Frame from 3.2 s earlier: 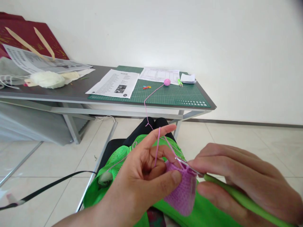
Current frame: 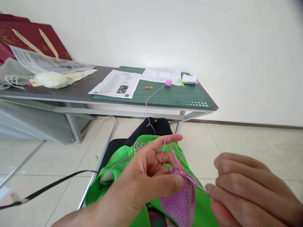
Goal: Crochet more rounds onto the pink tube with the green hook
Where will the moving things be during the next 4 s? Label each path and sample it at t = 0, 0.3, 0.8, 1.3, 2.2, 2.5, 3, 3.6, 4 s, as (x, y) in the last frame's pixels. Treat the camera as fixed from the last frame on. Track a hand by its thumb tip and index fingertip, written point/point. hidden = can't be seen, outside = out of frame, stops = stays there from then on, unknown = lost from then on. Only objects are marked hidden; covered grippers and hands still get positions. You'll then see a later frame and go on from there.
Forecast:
pink crocheted tube: (180, 201) (180, 201) (181, 193) (189, 198) (187, 203) (182, 185) (176, 156) (184, 179) (176, 158)
green-handled crochet hook: (200, 187) (204, 191) (200, 188) (209, 192) (228, 201) (211, 197) (210, 186) (219, 190) (212, 191)
left hand: (192, 181)/(181, 138) (191, 180)/(182, 139) (193, 181)/(182, 139) (193, 182)/(187, 140) (193, 183)/(178, 126) (201, 174)/(160, 119) (185, 156)/(160, 117) (189, 165)/(163, 118) (189, 157)/(142, 113)
right hand: (190, 214)/(203, 204) (215, 203)/(230, 220) (210, 185)/(222, 212) unknown

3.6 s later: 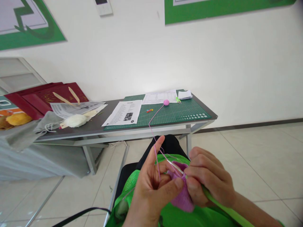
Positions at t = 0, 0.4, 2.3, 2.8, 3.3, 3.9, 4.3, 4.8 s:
pink crocheted tube: (182, 190) (173, 172) (206, 216) (206, 217) (195, 212) (185, 185) (193, 180) (203, 173)
green-handled crochet hook: (208, 195) (203, 197) (226, 223) (246, 210) (230, 202) (216, 194) (234, 193) (257, 193)
left hand: (183, 177)/(162, 139) (183, 170)/(144, 138) outside/(198, 165) outside/(200, 166) (198, 205)/(184, 153) (187, 176)/(173, 146) (171, 166)/(177, 161) (163, 164)/(168, 159)
right hand: (190, 171)/(187, 185) (183, 168)/(192, 195) (227, 193)/(249, 222) (231, 193)/(238, 217) unknown

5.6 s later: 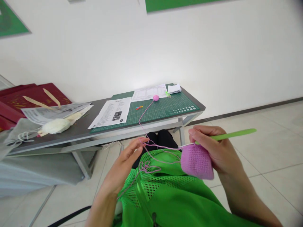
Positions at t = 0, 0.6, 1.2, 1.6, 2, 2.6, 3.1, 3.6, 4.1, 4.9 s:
pink crocheted tube: (196, 162) (193, 159) (168, 180) (166, 175) (150, 178) (149, 188) (151, 199) (149, 194) (148, 202) (148, 215)
green-handled crochet hook: (219, 137) (209, 133) (183, 151) (190, 156) (184, 181) (178, 193) (180, 202) (174, 199) (179, 200) (176, 201)
left hand: (141, 144)/(144, 139) (143, 149)/(149, 150) (122, 147)/(132, 138) (145, 161)/(150, 173) (135, 159)/(143, 149) (154, 181)/(147, 153) (154, 183)/(149, 153) (150, 176)/(139, 149) (151, 180)/(146, 150) (152, 197)/(153, 157)
right hand: (187, 131)/(196, 148) (180, 130)/(188, 144) (159, 147)/(170, 165) (163, 147)/(167, 164) (154, 155)/(157, 174) (151, 169)/(156, 188) (156, 177)/(159, 193) (157, 175)/(150, 181) (164, 176)/(152, 184) (152, 192)/(160, 200)

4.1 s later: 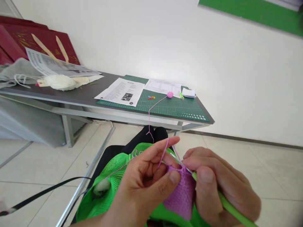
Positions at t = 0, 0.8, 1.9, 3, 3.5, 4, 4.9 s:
pink crocheted tube: (181, 192) (183, 206) (172, 160) (167, 148) (179, 180) (186, 190) (191, 195)
green-handled crochet hook: (223, 201) (238, 202) (206, 202) (190, 186) (204, 190) (210, 193) (222, 200)
left hand: (184, 171)/(181, 140) (188, 188)/(189, 150) (176, 171)/(180, 140) (174, 156)/(162, 130) (181, 165)/(175, 137) (186, 173)/(183, 143) (192, 182)/(193, 152)
right hand: (195, 171)/(187, 176) (206, 185)/(196, 195) (179, 165)/(184, 186) (180, 167)/(175, 167) (198, 190)/(200, 199) unknown

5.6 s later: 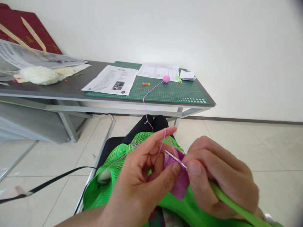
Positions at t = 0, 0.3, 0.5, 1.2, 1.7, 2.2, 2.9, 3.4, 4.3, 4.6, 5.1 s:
pink crocheted tube: (178, 177) (170, 153) (170, 158) (179, 180) (181, 189) (180, 183) (186, 178) (188, 164) (188, 162) (189, 165) (178, 167)
green-handled crochet hook: (217, 191) (201, 183) (194, 178) (218, 190) (209, 190) (229, 186) (262, 178) (253, 158) (232, 174) (239, 175) (232, 168)
left hand: (183, 162)/(179, 130) (176, 148)/(165, 121) (176, 149)/(167, 124) (186, 167)/(184, 137) (187, 176)/(189, 143) (184, 171)/(182, 130) (185, 164)/(168, 112) (183, 151)/(160, 98) (185, 148)/(159, 95) (186, 149)/(158, 98) (174, 142)/(146, 96)
right hand: (187, 160)/(192, 183) (180, 148)/(181, 166) (184, 159)/(175, 157) (202, 173)/(213, 191) (213, 189)/(219, 202) unknown

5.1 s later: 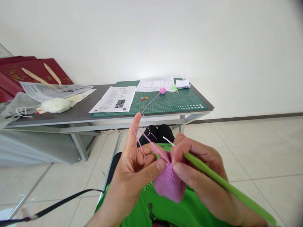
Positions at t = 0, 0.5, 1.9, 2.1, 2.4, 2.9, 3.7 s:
pink crocheted tube: (169, 178) (171, 174) (181, 187) (181, 190) (182, 191) (178, 183) (177, 190)
green-handled crochet hook: (215, 177) (215, 180) (235, 208) (212, 202) (210, 197) (204, 193) (195, 191)
left hand: (165, 156)/(140, 115) (174, 169)/(147, 122) (173, 173)/(174, 185) (178, 180)/(177, 192) (178, 183)/(179, 195) (177, 178)/(180, 186) (181, 185)/(183, 191)

